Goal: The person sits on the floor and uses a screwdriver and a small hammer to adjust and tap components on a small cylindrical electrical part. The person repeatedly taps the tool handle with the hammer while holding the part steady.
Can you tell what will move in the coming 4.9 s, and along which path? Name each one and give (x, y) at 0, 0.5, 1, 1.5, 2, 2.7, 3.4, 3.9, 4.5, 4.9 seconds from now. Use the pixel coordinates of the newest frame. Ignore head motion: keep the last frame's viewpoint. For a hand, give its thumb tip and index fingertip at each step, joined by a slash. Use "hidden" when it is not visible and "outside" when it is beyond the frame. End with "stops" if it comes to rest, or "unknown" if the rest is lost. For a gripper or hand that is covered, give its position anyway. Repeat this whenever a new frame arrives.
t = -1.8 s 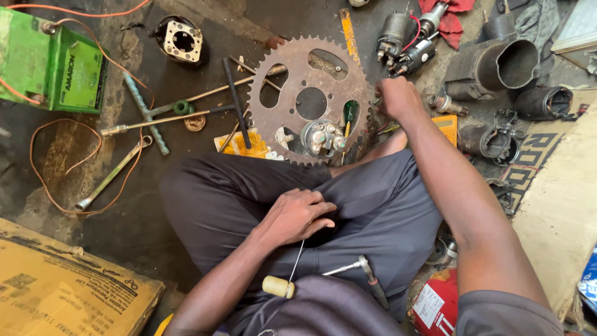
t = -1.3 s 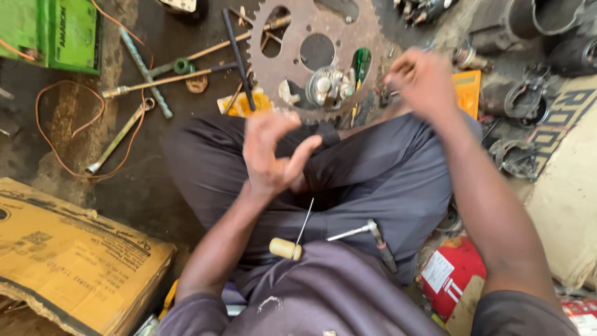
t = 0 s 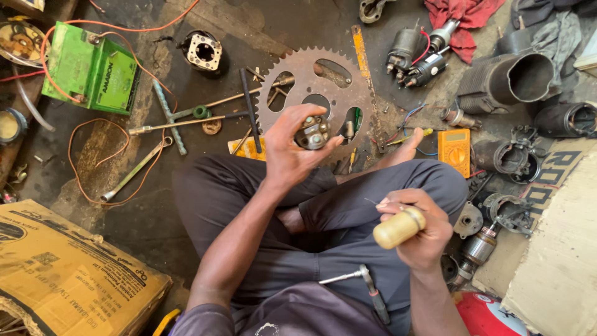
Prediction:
thin metal tool with cream cylindrical handle: (401, 227) (418, 211) (422, 212) (430, 211) (428, 170) (347, 173) (317, 183) (324, 186) stops
cylindrical starter solenoid with terminal bolts: (312, 133) (309, 126) (338, 110) (320, 106) (328, 112) (326, 109) (329, 112) (323, 110) (321, 111) (319, 118)
left hand: (338, 138)/(322, 108) (319, 149)/(334, 120) (336, 132)/(366, 118) (320, 134)/(358, 95) (341, 139)/(344, 91) (342, 130)/(339, 89) (346, 123)/(334, 90) (343, 119)/(327, 88) (340, 120)/(325, 89) (339, 123)/(324, 92)
right hand: (382, 215)/(385, 206) (400, 205)/(399, 196) (404, 207)/(404, 197) (406, 197)/(407, 193) (395, 147)/(417, 146) (341, 144)/(358, 149) (326, 148)/(334, 158) (332, 154)/(342, 162) (333, 147)/(340, 156) (337, 143)/(342, 154)

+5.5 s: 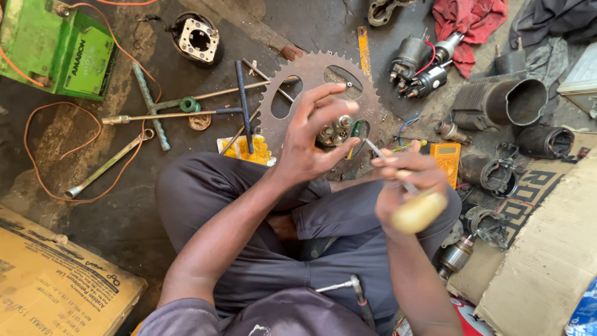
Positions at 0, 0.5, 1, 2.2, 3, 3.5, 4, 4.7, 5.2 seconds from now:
thin metal tool with cream cylindrical handle: (421, 209) (455, 176) (431, 190) (343, 207) (372, 209) (370, 208) (344, 206) (385, 217) (351, 196)
left hand: (357, 143)/(352, 109) (364, 155)/(358, 143) (363, 156)/(356, 116) (356, 140)/(351, 113) (355, 142)/(349, 114) (350, 141)/(349, 114) (347, 143)/(349, 113) (357, 142)/(352, 115) (351, 146)/(350, 114)
right hand: (389, 165)/(408, 172) (405, 159)/(423, 159) (388, 157)/(408, 160) (342, 173)/(352, 184) (361, 158)/(367, 168) (361, 170)/(366, 170) (344, 158)/(351, 168) (378, 166)/(388, 178) (349, 155)/(351, 161)

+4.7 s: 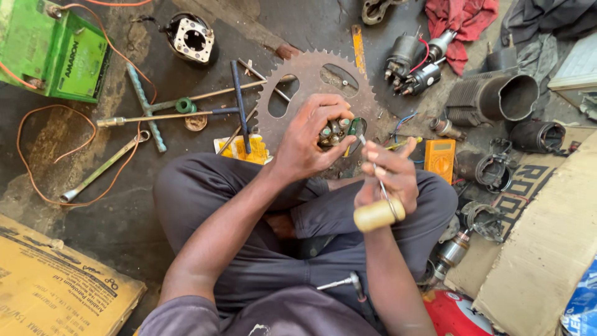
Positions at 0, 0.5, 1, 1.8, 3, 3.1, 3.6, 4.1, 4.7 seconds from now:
thin metal tool with cream cylindrical handle: (382, 213) (348, 193) (326, 206) (333, 196) (418, 190) (450, 186) (424, 170) (389, 134) (414, 79)
left hand: (352, 140)/(347, 113) (346, 143)/(345, 112) (352, 134)/(345, 110) (353, 130)/(342, 109) (353, 155)/(358, 132) (352, 156)/(351, 110) (346, 147)/(349, 107) (343, 154)/(351, 109) (342, 154)/(351, 114)
right hand: (374, 162)/(384, 174) (345, 152)/(347, 158) (336, 156)/(339, 167) (347, 150)/(347, 157) (418, 210)/(411, 179) (431, 199)/(426, 178) (402, 144)/(414, 148) (353, 112)/(383, 128) (379, 81)/(385, 98)

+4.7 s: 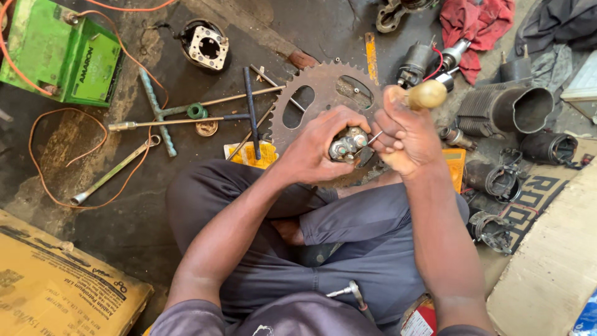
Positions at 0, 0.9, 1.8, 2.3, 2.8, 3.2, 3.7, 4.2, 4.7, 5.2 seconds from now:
thin metal tool with cream cylindrical handle: (425, 95) (369, 178) (429, 140) (392, 219) (336, 224) (342, 223) (355, 231) (431, 209) (437, 198) (462, 204)
left hand: (352, 167)/(363, 129) (356, 166)/(362, 123) (350, 168)/(362, 132) (352, 165)/(359, 129) (349, 165)/(360, 127) (351, 162)/(360, 125) (358, 163)/(364, 126) (358, 169)/(366, 150) (353, 169)/(352, 162) (354, 176)/(354, 162)
right hand: (390, 96)/(396, 113) (357, 159)/(376, 158) (402, 125)/(412, 134) (365, 180)/(386, 184) (335, 186)/(344, 201) (337, 180)/(357, 193) (349, 188)/(356, 202) (418, 170)/(415, 180) (416, 165)/(414, 173) (451, 165)/(440, 178)

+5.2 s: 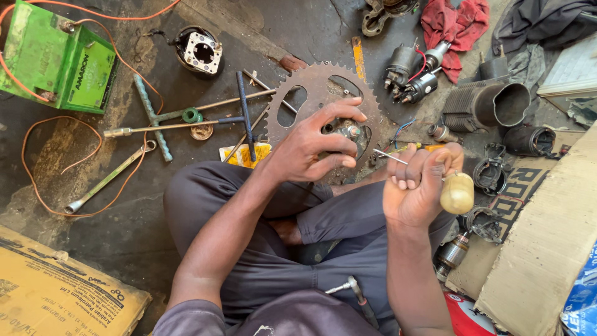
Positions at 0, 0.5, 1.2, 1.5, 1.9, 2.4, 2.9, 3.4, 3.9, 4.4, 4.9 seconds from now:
thin metal tool with cream cylindrical handle: (456, 190) (412, 188) (321, 207) (338, 202) (365, 218) (357, 217) (385, 209) (398, 194) (406, 192) (414, 198) (416, 208)
left hand: (351, 168)/(350, 154) (348, 165)/(360, 118) (337, 157)/(359, 119) (343, 158)/(357, 120) (342, 160)/(357, 121) (346, 158)/(356, 122) (342, 156)/(354, 123) (344, 157)/(354, 122) (341, 155)/(352, 120) (350, 160)/(362, 129) (348, 177)/(353, 160)
right hand: (443, 152)/(433, 167) (397, 151)/(405, 163) (324, 173)/(329, 178) (335, 165)/(353, 181) (354, 177)/(372, 189) (353, 172)/(362, 193) (375, 161)/(365, 164) (382, 146)/(363, 164) (396, 145)/(376, 159) (392, 157)/(373, 179) (388, 167)/(373, 192)

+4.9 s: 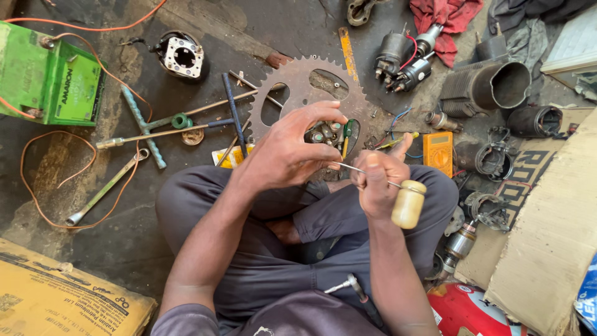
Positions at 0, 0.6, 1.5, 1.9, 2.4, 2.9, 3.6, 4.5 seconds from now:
thin metal tool with cream cylindrical handle: (409, 201) (400, 184) (351, 183) (394, 206) (435, 184) (400, 181) (403, 169) (423, 159)
left hand: (335, 174)/(338, 156) (331, 171)/(338, 143) (326, 150)/(330, 116) (336, 156)/(352, 135) (335, 185)/(318, 157) (335, 153)/(333, 108) (331, 151)/(328, 109) (335, 156)/(334, 121)
right hand: (376, 161)/(365, 186) (355, 132)/(376, 152) (331, 140)/(347, 135) (376, 158)/(375, 158) (404, 138)/(395, 156) (350, 130)/(370, 147) (350, 127)/(368, 140) (356, 134)/(377, 147)

